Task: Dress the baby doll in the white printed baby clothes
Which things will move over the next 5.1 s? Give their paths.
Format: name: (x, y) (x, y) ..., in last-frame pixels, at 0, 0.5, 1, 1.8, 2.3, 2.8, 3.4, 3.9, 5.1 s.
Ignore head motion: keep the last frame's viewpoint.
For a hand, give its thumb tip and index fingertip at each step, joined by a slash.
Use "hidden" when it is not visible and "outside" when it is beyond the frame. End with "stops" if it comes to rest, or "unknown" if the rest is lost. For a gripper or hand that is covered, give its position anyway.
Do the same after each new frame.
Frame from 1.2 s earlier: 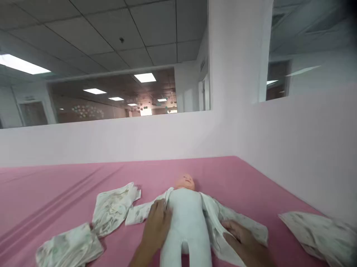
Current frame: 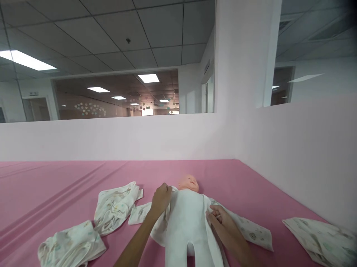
white printed baby shirt: (211, 219) (210, 221) (209, 218) (188, 214) (187, 216) (185, 220) (184, 219) (184, 220) (188, 214)
left hand: (168, 188)/(169, 194) (165, 197)/(169, 192) (170, 208)/(171, 209) (180, 192)/(182, 194) (182, 191)/(183, 194) (184, 192)/(185, 198) (183, 191)/(183, 198) (184, 192)/(185, 195) (180, 197)/(183, 201)
right hand: (208, 212)/(208, 210) (205, 204)/(205, 203) (203, 196)/(208, 199) (194, 190)/(192, 193) (192, 186)/(189, 188) (189, 190)/(185, 190) (189, 197)/(180, 196) (189, 198)/(183, 194) (191, 193)/(194, 198)

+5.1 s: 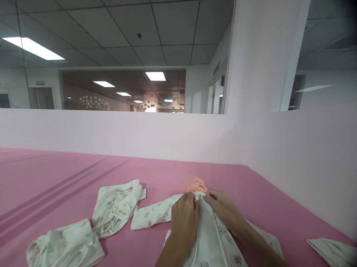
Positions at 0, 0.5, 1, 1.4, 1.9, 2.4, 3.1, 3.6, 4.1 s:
left hand: (192, 202)/(196, 207) (193, 207)/(199, 210) (193, 210)/(199, 212) (196, 208)/(200, 212) (196, 207)/(200, 212) (196, 211)/(201, 214) (204, 207)/(201, 218) (201, 216)/(202, 219) (186, 240)/(195, 239)
right hand: (205, 199)/(209, 205) (204, 201)/(204, 208) (204, 206)/(200, 206) (204, 205)/(201, 202) (204, 205)/(201, 202) (204, 207)/(201, 208) (208, 213)/(206, 216) (207, 216)/(207, 213) unknown

